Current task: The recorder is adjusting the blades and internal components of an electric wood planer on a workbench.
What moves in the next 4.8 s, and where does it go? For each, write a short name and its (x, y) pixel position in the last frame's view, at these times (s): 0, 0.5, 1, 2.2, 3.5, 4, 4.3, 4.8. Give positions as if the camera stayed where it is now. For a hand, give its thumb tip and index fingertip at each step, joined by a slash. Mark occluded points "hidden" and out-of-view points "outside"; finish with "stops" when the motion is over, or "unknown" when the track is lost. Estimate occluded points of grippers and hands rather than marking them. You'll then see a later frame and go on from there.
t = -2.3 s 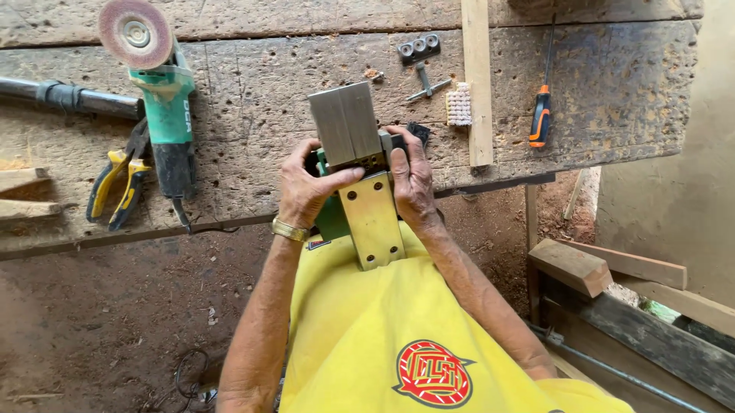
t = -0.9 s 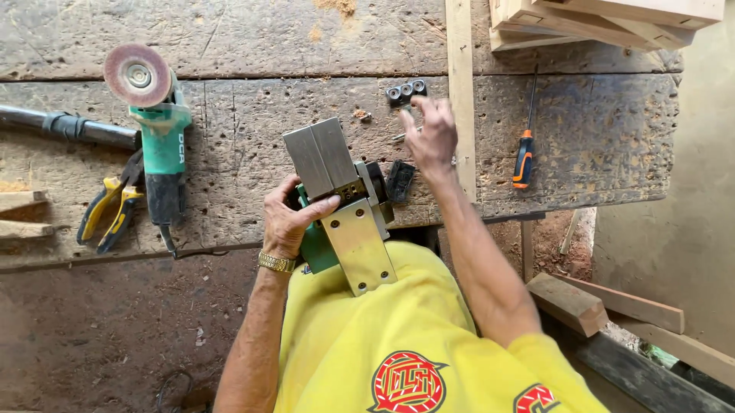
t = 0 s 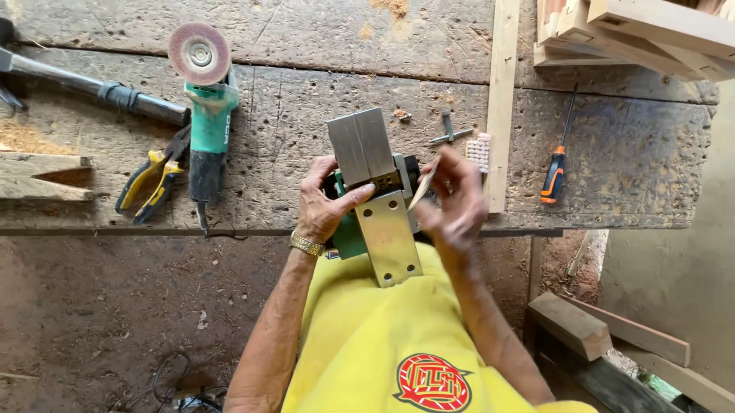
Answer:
green electric wood planer: (374, 195) (373, 194) (371, 191) (368, 184) (372, 185) (374, 186) (368, 188) (361, 183)
three-hole metal blade clamp plate: (424, 184) (384, 200) (383, 207) (389, 209) (377, 184) (377, 180) (367, 179) (360, 171)
left hand: (372, 186)/(352, 156) (372, 189)/(356, 164) (372, 186)/(356, 160) (369, 184)/(356, 156) (343, 181)/(349, 152) (382, 185)/(357, 155) (371, 189)/(350, 155) (364, 182)/(344, 148)
right hand: (410, 206)/(441, 154) (365, 219)/(403, 168) (362, 224)/(403, 181) (372, 227)/(414, 181) (352, 189)/(405, 158) (369, 196)/(407, 164) (438, 147)/(442, 138) (406, 102)/(405, 100)

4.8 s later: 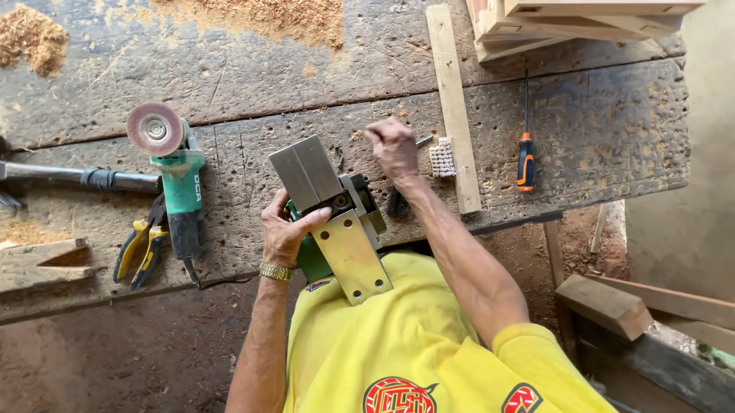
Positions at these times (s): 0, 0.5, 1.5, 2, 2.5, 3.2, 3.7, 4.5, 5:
green electric wood planer: (330, 218) (338, 217) (345, 214) stops
small metal bolt: (369, 133) (354, 199) hidden hidden hidden hidden hidden hidden hidden
left hand: (331, 216)/(308, 188) (336, 209)/(311, 187) (342, 208)/(320, 189) (349, 206)/(324, 186) (348, 209)/(326, 186) (341, 210)/(322, 178) stops
right hand: (367, 131)/(366, 130) (358, 201)/(357, 196) (359, 203)/(352, 206) (349, 200)/(377, 205) (367, 193)/(369, 197) (350, 192)/(365, 191) (346, 194)/(374, 197) (364, 200)/(362, 194) (346, 198)/(362, 182)

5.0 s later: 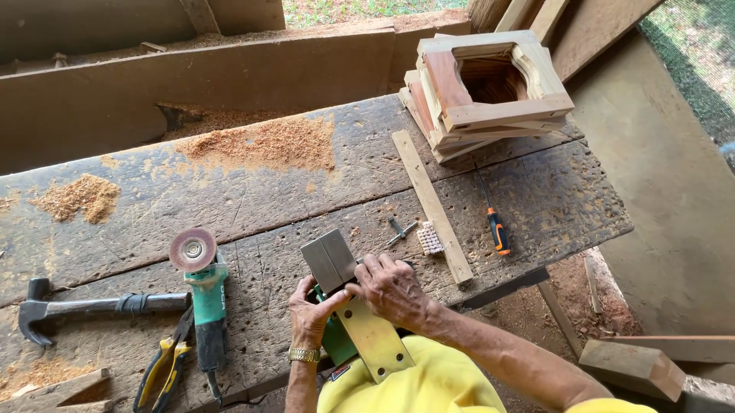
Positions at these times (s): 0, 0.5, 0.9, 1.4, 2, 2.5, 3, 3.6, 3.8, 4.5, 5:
right hand: (349, 283)/(360, 269) (353, 278)/(366, 275) (362, 282)/(361, 276) (363, 282)/(363, 276) (364, 284)/(363, 277) (360, 282)/(363, 282) (355, 284)/(360, 278) (358, 281)/(362, 283) (359, 283)/(361, 285) (351, 287)/(354, 286) (346, 287)/(346, 285)

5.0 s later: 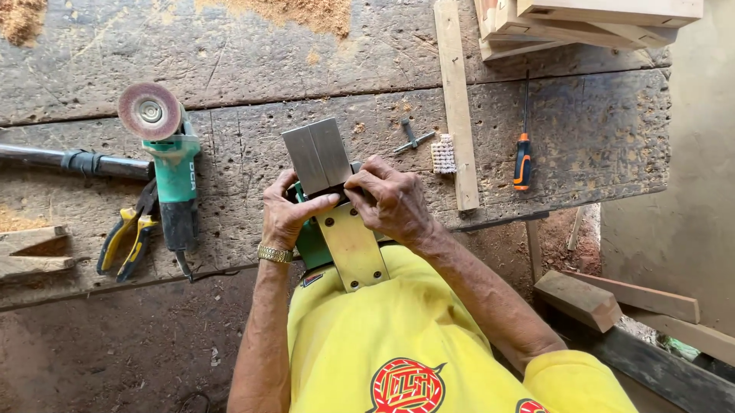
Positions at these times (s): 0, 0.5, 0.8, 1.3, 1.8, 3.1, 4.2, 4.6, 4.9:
green electric wood planer: (336, 204) (332, 206) (322, 209) (324, 208) (331, 207) (342, 207) (349, 212) stops
small metal bolt: hidden (340, 142) (340, 142) (352, 130) (312, 211) hidden hidden hidden hidden
left hand: (338, 203)/(317, 180) (332, 205)/(311, 176) (322, 209)/(301, 182) (325, 205)/(304, 179) (311, 211)/(298, 177) (321, 211)/(309, 178) (325, 217)/(314, 183) stops
right hand: (347, 190)/(347, 189) (393, 156)/(392, 142) (352, 160)/(345, 139) (348, 135)/(349, 129) (324, 210)/(319, 206) (316, 204)/(325, 207) (328, 204)/(332, 201) (315, 222)/(334, 199) (333, 205)/(338, 202)

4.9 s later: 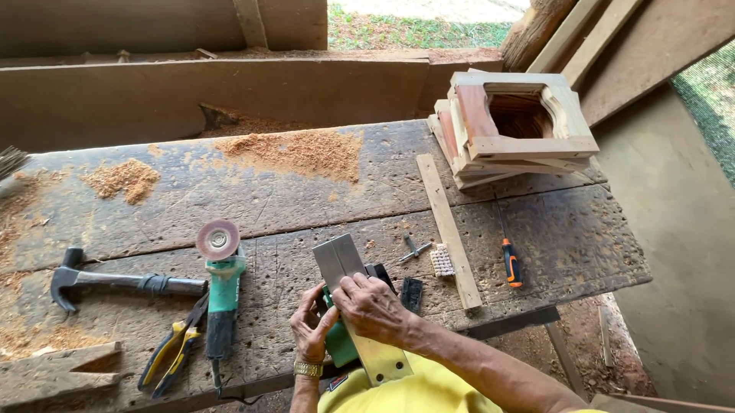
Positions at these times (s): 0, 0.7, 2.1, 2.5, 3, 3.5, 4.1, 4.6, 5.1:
right hand: (340, 299)/(344, 296) (325, 308)/(346, 293) (333, 292)/(347, 290) (336, 295)/(340, 287) (329, 298)/(339, 287) (339, 293)/(342, 290) stops

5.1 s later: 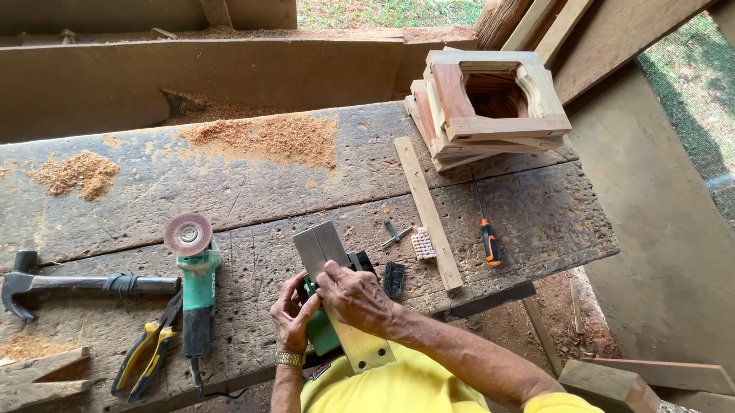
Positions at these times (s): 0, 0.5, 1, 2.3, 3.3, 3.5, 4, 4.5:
green electric wood planer: (339, 293) (338, 292) (338, 293) (338, 293) (332, 306) (313, 311) (311, 309) (316, 303)
three-hole metal blade clamp plate: hidden hidden hidden hidden (329, 296) (308, 301) (306, 298) (311, 295)
small metal bolt: hidden hidden hidden hidden (340, 291) (318, 295) (315, 292) hidden
small metal bolt: hidden hidden hidden hidden (327, 296) (305, 302) (303, 299) (311, 294)
small metal bolt: hidden hidden hidden hidden (337, 260) (337, 260) (327, 260) (311, 291)
left hand: (319, 301)/(305, 273) (318, 300)/(304, 273) (318, 301)/(305, 272) (317, 302)/(305, 273) (313, 301)/(300, 285) (290, 310)/(281, 293) (289, 305)/(279, 289) (300, 301)/(284, 281)
right hand: (323, 286)/(326, 279) (324, 288)/(324, 283) (325, 288)/(322, 283) (327, 289)/(319, 284) (394, 231)/(391, 229) (361, 258)/(354, 247) (329, 264)/(327, 267) (319, 302)/(316, 293)

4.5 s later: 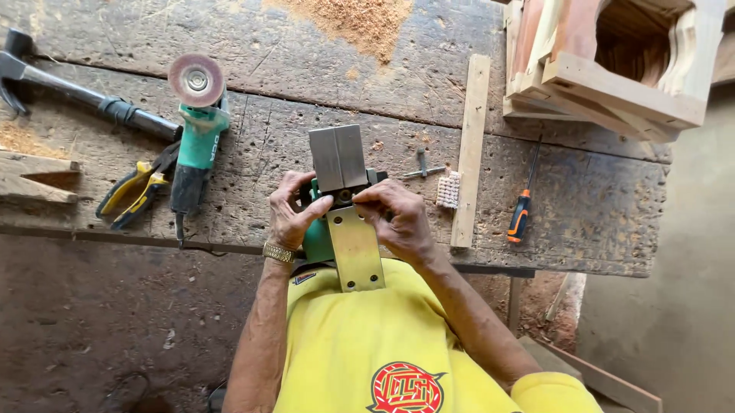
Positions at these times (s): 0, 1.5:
right hand: (354, 210)/(354, 200) (339, 197)/(355, 202)

